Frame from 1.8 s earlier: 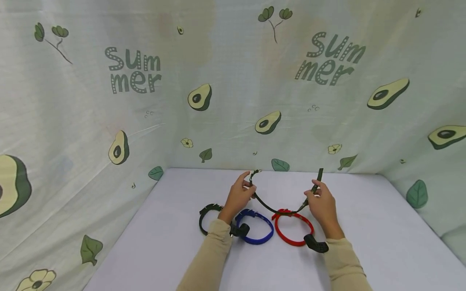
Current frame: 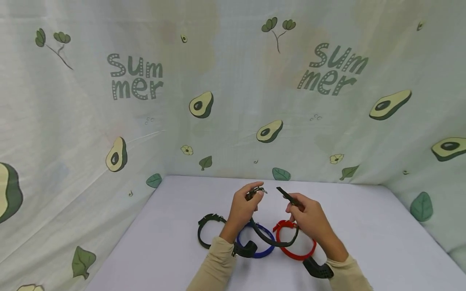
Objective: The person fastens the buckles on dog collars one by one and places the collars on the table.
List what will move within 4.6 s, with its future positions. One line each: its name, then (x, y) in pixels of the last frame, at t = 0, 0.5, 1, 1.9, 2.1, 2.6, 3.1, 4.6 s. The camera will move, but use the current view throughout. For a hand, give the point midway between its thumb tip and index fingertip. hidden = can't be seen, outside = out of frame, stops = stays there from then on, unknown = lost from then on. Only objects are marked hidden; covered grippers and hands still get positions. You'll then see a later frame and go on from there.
dark green dog collar: (277, 244) (276, 250) (278, 251) (284, 253) (286, 254) (288, 256) (285, 246) (285, 239)
left hand: (266, 190) (269, 193) (274, 195) (280, 199) (281, 201) (283, 202) (278, 197) (285, 202)
right hand: (291, 205) (286, 206) (285, 205) (282, 204) (282, 205) (281, 207) (285, 211) (294, 200)

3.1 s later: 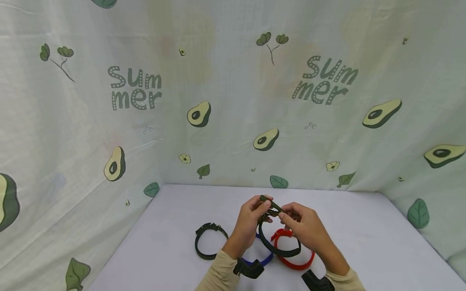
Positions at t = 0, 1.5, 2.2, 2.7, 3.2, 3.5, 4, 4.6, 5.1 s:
dark green dog collar: (281, 253) (280, 246) (278, 245) (277, 245) (276, 244) stops
left hand: (273, 203) (280, 209) stops
right hand: (281, 218) (289, 206) (292, 200) (296, 195) (293, 198) (293, 201) stops

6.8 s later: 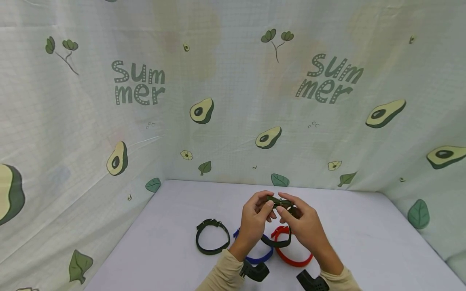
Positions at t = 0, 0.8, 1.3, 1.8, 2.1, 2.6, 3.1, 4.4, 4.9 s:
dark green dog collar: (277, 244) (277, 245) (277, 243) (277, 243) (280, 245) (280, 242) (282, 245) (286, 251) (284, 251)
left hand: (275, 200) (269, 196) (265, 196) (264, 195) (276, 201) (282, 205) (285, 205) stops
right hand: (281, 204) (283, 207) (284, 208) (283, 209) (286, 206) (290, 202) (292, 200) stops

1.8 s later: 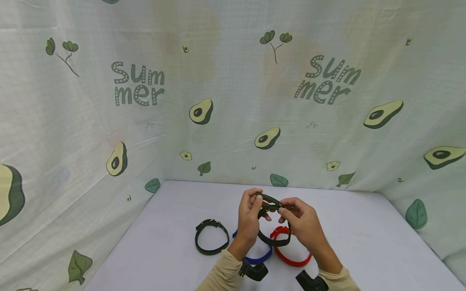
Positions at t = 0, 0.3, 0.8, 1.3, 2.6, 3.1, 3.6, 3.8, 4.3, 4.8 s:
dark green dog collar: (276, 242) (279, 244) (279, 242) (281, 245) (285, 250) (283, 251) stops
left hand: (263, 195) (275, 201) (281, 205) (283, 205) stops
right hand: (282, 209) (284, 206) (289, 202) (291, 200) (294, 199) (292, 200) stops

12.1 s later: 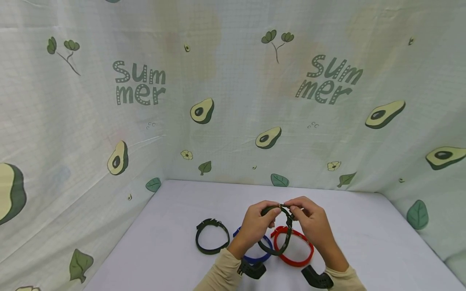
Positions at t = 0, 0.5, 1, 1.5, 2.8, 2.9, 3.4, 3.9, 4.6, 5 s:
dark green dog collar: (275, 252) (275, 252) (274, 252) (275, 252) (279, 257) (280, 257) (288, 265) (303, 263) (311, 268) (311, 264)
left hand: (283, 211) (283, 212) (283, 211) (283, 212) (283, 215) (283, 216) (290, 222) (296, 228) (302, 234) (301, 232)
right hand: (292, 207) (290, 209) (289, 209) (287, 209) (291, 227) (291, 227) (302, 230) (320, 229) (329, 231) (330, 234)

